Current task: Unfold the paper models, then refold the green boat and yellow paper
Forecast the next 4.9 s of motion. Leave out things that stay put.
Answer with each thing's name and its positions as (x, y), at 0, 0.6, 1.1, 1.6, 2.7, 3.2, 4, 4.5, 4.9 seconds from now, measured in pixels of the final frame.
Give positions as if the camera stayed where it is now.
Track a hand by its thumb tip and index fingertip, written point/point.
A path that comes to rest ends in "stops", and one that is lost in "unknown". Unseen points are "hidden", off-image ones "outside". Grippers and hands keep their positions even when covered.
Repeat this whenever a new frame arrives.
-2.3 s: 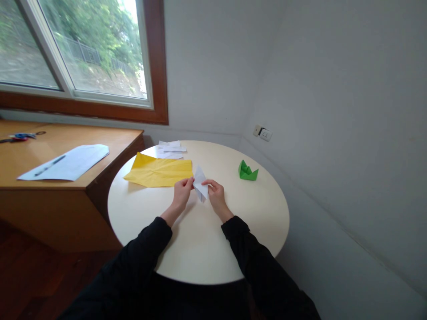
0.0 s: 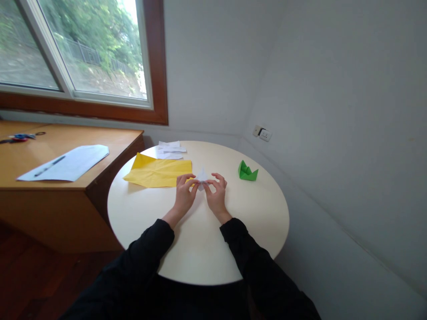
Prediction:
white origami paper: (202, 180) (202, 184) (201, 186) (201, 184) (191, 180) (190, 179) (191, 178) (193, 176) (195, 177)
left hand: (198, 183)/(200, 183) (199, 183)/(201, 184) (198, 183)/(200, 185) (196, 179)/(196, 181) (185, 177)/(187, 177) unknown
right hand: (205, 183)/(204, 183) (205, 183)/(203, 184) (204, 183)/(204, 183) (212, 180)/(213, 174) (202, 188)/(201, 189) (200, 190)/(196, 190) (202, 188)/(196, 186) (207, 184)/(201, 181) (208, 182)/(206, 181)

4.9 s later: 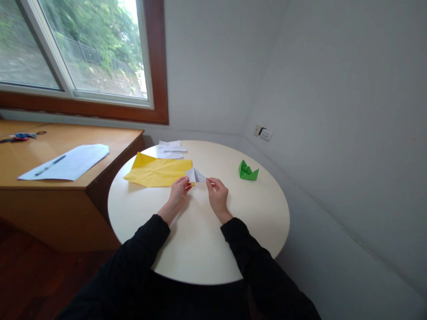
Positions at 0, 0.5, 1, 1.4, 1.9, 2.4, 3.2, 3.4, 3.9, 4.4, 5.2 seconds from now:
left hand: (191, 177)/(188, 179) (194, 177)/(191, 177) (197, 181)/(190, 170) (198, 183)/(193, 175) (199, 184)/(191, 180) (194, 181)/(188, 177) (191, 177)/(191, 175) (192, 178)/(192, 175) (189, 181)/(193, 176) (190, 177)/(190, 175) (193, 176)/(193, 179)
right hand: (208, 181)/(206, 180) (210, 181)/(210, 180) (208, 184)/(205, 183) (207, 183)/(204, 184) (203, 185)/(199, 185) (201, 186)/(200, 174) (202, 186)/(197, 183) (202, 187)/(198, 184) (206, 187)/(202, 178) (203, 190)/(202, 176) (207, 182)/(209, 180)

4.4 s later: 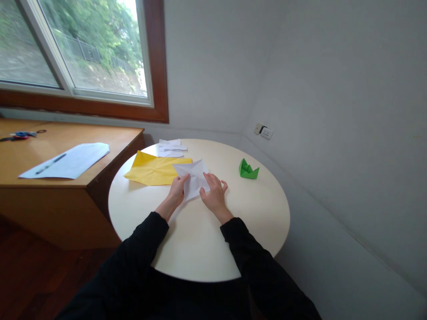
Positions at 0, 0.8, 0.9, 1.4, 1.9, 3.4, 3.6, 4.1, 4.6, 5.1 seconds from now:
left hand: (190, 175)/(191, 173) (194, 174)/(193, 177) (193, 174)/(192, 177) (190, 174)/(188, 178) (192, 173)/(191, 176) (198, 180)/(197, 175) stops
right hand: (204, 188)/(202, 175) (207, 180)/(210, 178) (207, 180)/(207, 180) (211, 178)/(211, 181) (212, 177)/(213, 181) (212, 176)/(212, 180) (213, 176)/(212, 180) (212, 177)/(211, 180) (207, 180)/(210, 178) (202, 183)/(209, 176)

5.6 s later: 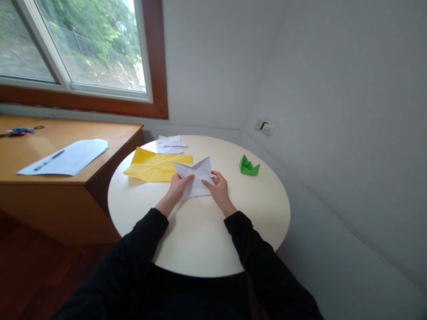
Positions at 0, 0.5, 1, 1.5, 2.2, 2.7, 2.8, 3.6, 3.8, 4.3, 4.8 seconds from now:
left hand: (196, 175)/(193, 173) (196, 176)/(193, 173) (196, 176)/(193, 173) (197, 176)/(193, 173) (193, 174)/(189, 171) (190, 171)/(186, 169) (189, 170)/(185, 168) (183, 167)/(180, 170) (182, 166)/(179, 170) (177, 165)/(174, 171) (174, 161)/(171, 171)
right hand: (202, 180)/(209, 173) (202, 180)/(209, 174) (202, 180)/(209, 173) (202, 180)/(209, 173) (206, 178)/(211, 172) (211, 174)/(217, 171) (212, 174)/(218, 171) (216, 173)/(219, 172) (215, 173)/(218, 173) (214, 173)/(213, 172) (215, 173)/(215, 169)

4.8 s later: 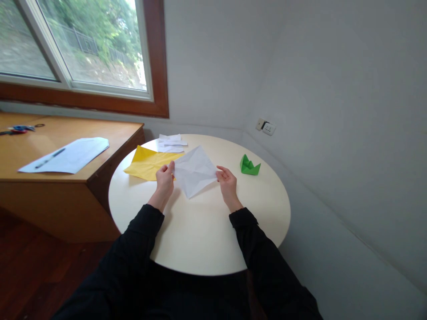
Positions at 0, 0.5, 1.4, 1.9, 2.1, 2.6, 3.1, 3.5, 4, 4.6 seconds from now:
white origami paper: (195, 172) (195, 169) (197, 167) (184, 156) (166, 150) (160, 161) stops
left hand: (174, 160)/(171, 170) (172, 159)/(172, 167) (174, 159)/(173, 167) (162, 155)/(160, 160) (146, 153)/(144, 158) (142, 163)/(138, 164) (140, 159)/(127, 165) (147, 154)/(141, 167) (167, 160)/(166, 173) (166, 156)/(170, 171)
right hand: (216, 172)/(216, 168) (217, 172)/(219, 167) (221, 170)/(224, 168) (220, 171)/(225, 166) (221, 171)/(224, 166) (220, 171)/(224, 167) (219, 171)/(223, 167) (239, 170)/(238, 168) (249, 171)/(251, 164) (254, 172)/(256, 166)

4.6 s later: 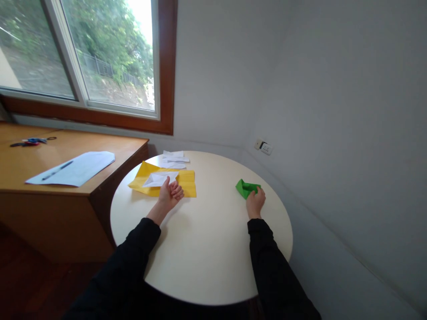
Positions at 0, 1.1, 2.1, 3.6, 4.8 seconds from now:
green paper boat: (247, 188) (203, 190) (204, 191) (203, 194) (202, 195)
left hand: (170, 173)/(173, 188) (199, 196)/(196, 181) unknown
right hand: (254, 191)/(256, 185) (212, 196)/(211, 181) (210, 201)/(205, 197) (202, 201)/(204, 201) (204, 201)/(205, 200)

